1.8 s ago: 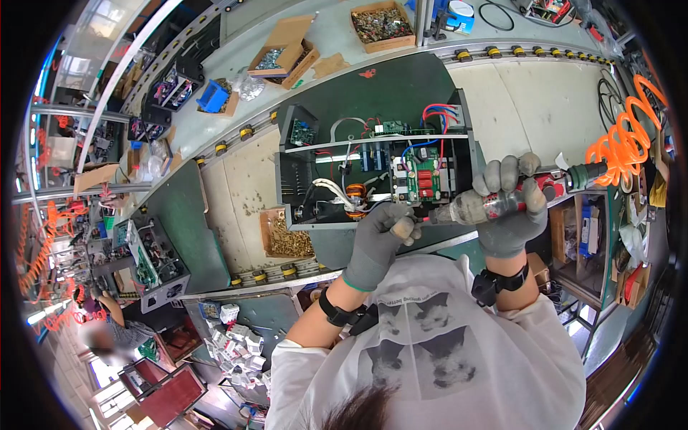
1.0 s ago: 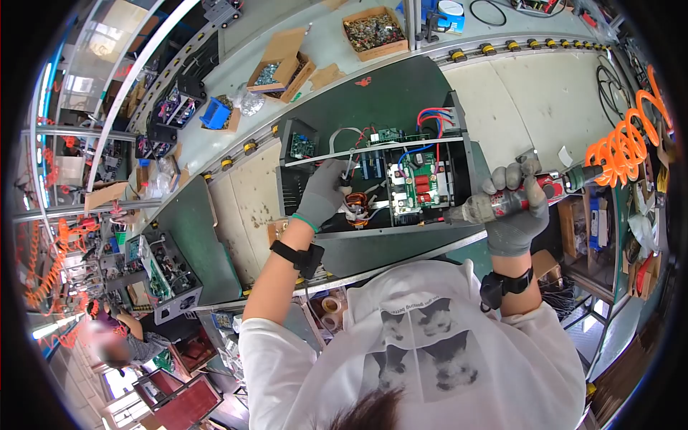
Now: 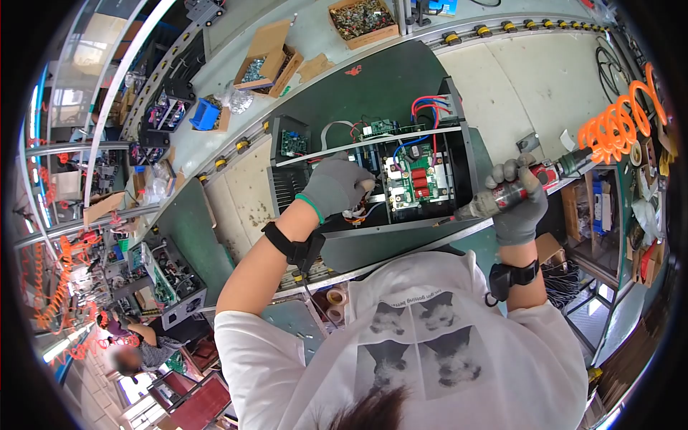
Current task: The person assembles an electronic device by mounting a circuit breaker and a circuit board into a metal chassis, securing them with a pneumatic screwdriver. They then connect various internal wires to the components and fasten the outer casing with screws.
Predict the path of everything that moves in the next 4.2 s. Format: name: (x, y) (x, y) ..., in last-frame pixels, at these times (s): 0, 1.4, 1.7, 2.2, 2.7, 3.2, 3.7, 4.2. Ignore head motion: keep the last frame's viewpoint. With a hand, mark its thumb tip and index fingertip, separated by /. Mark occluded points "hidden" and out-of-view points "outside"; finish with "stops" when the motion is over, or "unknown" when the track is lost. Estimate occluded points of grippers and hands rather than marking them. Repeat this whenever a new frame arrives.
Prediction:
red and silver pneumatic screwdriver: (516, 190) (496, 187) (496, 188) (494, 188) (493, 188) (493, 187) (437, 132) (428, 132)
left hand: (363, 187)/(368, 181) (372, 165)/(367, 167) (369, 165)/(367, 166) (368, 170)/(367, 165) (370, 177)/(369, 173) stops
right hand: (525, 175)/(523, 162) (499, 166)/(496, 161) (499, 166)/(496, 163) (499, 165)/(496, 163) (498, 167)/(494, 164) (494, 169)/(492, 163) (408, 136)/(416, 118) (392, 144)/(401, 127)

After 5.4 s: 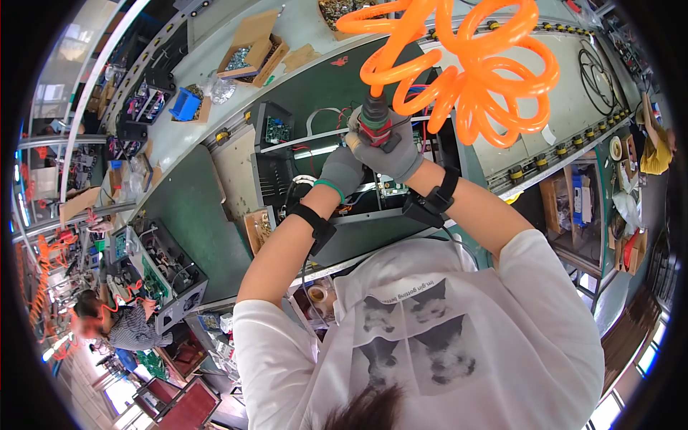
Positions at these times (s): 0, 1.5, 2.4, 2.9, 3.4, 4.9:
red and silver pneumatic screwdriver: (374, 124) (493, 84) (489, 91) (507, 169) (544, 139) (328, 219)
metal chassis with circuit boards: (339, 161) (339, 161) (341, 132) (364, 160) (416, 129) hidden
green conveyor pallet: (333, 95) (333, 95) (333, 95) (333, 95) (374, 93) hidden
green conveyor pallet: (199, 226) (199, 226) (199, 226) (199, 226) (199, 226) (180, 248)
left hand: (361, 163)/(360, 159) (362, 172)/(359, 159) (257, 201)/(256, 191) (309, 237)/(303, 227) (364, 213)/(343, 197) (242, 278)/(221, 275)
right hand: (350, 142)/(353, 126) (471, 91)/(475, 83) (462, 99)/(469, 78) (481, 160)/(493, 154) (530, 135)/(541, 133) (317, 240)/(311, 219)

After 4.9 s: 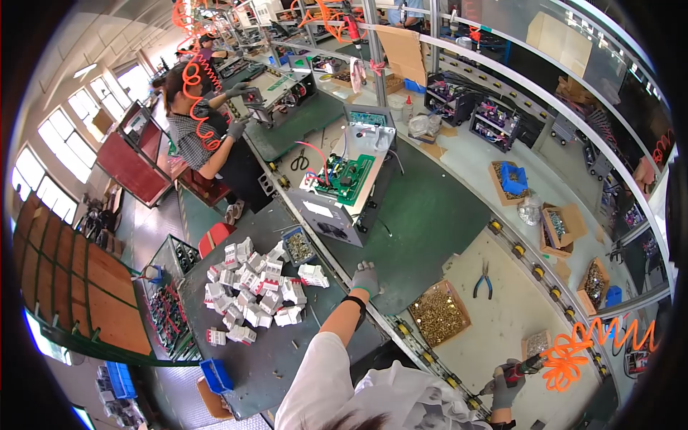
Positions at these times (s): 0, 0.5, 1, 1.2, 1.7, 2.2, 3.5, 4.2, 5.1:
red and silver pneumatic screwdriver: (514, 372) (508, 366) (517, 382) (516, 380) (536, 383) (528, 396) (534, 395) stops
metal chassis with circuit boards: (346, 177) (366, 196) (418, 236) (454, 274) (503, 329) (512, 339) (524, 343) stops
green conveyor pallet: (403, 215) (427, 237) (465, 283) (489, 306) (539, 350) stops
white circuit breaker: hidden (322, 203) (322, 203) (322, 203) (322, 203) (423, 357) (468, 376) (477, 376) (477, 380)
left hand: (382, 289)/(371, 260) (404, 319)/(392, 286) (453, 369)/(453, 358) (468, 391)/(474, 379) (427, 361)/(435, 337) (436, 375)/(447, 354) (476, 397)/(506, 386) (489, 402)/(516, 392) (487, 398)/(511, 394)
right hand: (497, 371)/(510, 361) (493, 363)/(505, 354) (498, 384)/(510, 375) (502, 380)/(513, 373) (519, 384)/(528, 384) (530, 402)/(540, 395) (536, 404)/(525, 391) (531, 404)/(526, 395) (528, 404)/(528, 393)

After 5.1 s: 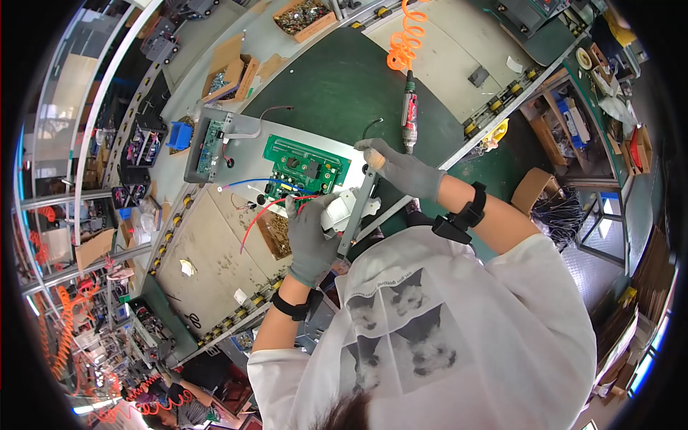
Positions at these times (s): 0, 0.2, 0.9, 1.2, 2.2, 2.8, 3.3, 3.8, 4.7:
white circuit breaker: (342, 210) (346, 201) (354, 206) (330, 219) (316, 224) (316, 224) (315, 224) (315, 222) (307, 221)
thin black wire: (369, 126) (369, 126) (369, 126) (369, 126) (317, 188) (355, 187) (359, 187) (335, 182) (351, 182)
left hand: (338, 227)/(334, 196) (345, 219)/(338, 187) (352, 243)/(338, 203) (309, 261)/(311, 211) (277, 202)/(274, 188) (291, 252)/(274, 215) (304, 255)/(284, 224) (308, 256)/(288, 222) (298, 253)/(283, 229)
right hand: (365, 159)/(363, 147) (368, 180)/(363, 149) (384, 200)/(369, 159) (372, 217)/(366, 195) (289, 191)/(296, 193) (319, 179)/(319, 174) (314, 182)/(317, 177) (320, 188)/(318, 184) (318, 179)/(319, 173)

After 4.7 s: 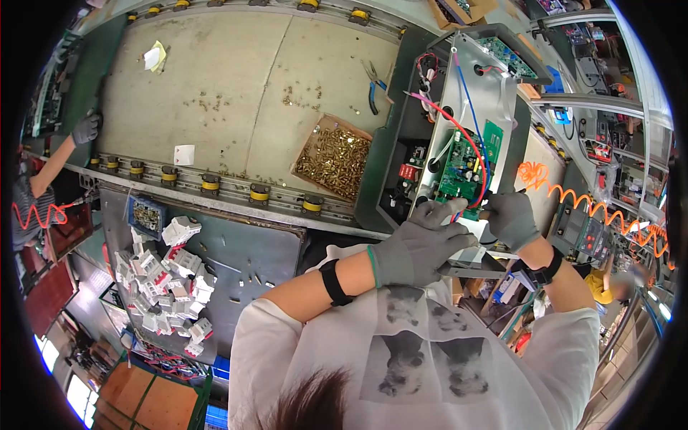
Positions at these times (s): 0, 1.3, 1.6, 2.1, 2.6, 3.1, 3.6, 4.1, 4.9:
thin black wire: (489, 239) (497, 227) stops
left hand: (443, 263)/(473, 243) (375, 151)/(377, 148) (365, 93)/(367, 82) (403, 95)/(408, 89) (405, 139)/(403, 136) (411, 167)/(415, 165) (421, 167)/(424, 163) (422, 169)/(428, 167) (420, 169)/(430, 167)
right hand: (484, 212)/(490, 211) (453, 135)/(434, 112) (452, 134)/(435, 112) (465, 122)/(462, 107) (482, 111)/(473, 103) (485, 133)/(480, 126) (481, 132)/(476, 124) stops

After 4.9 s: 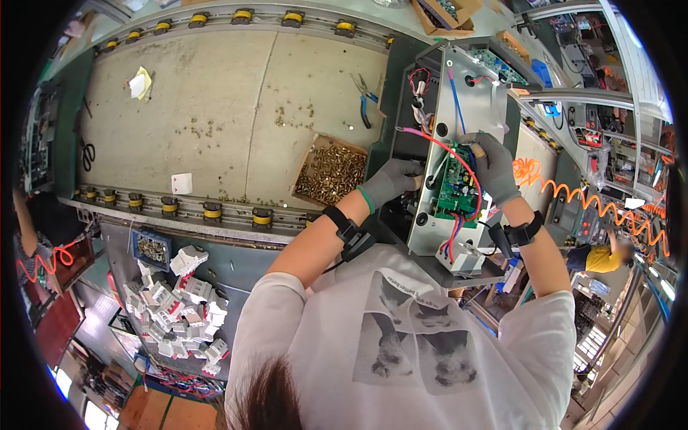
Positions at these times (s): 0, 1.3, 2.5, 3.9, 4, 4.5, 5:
black wire with white connector: (432, 177) (432, 177) (425, 182) (429, 179) (431, 177) (442, 165) (400, 138)
blue wire with ring terminal: (458, 107) (458, 107) (458, 107) (458, 107) (458, 107) (458, 107) (530, 119)
left hand: (417, 186)/(427, 182) (415, 191)/(423, 184) (416, 185)/(419, 177) (409, 171)/(412, 154) (436, 173)/(435, 155) (445, 153)/(450, 155) (436, 150)/(439, 150)
right hand: (476, 148)/(468, 139) (474, 145)/(466, 140) (439, 183)/(431, 175) (502, 165)/(496, 156) (493, 158)/(485, 146) (478, 143)/(475, 128) (519, 160)/(515, 166)

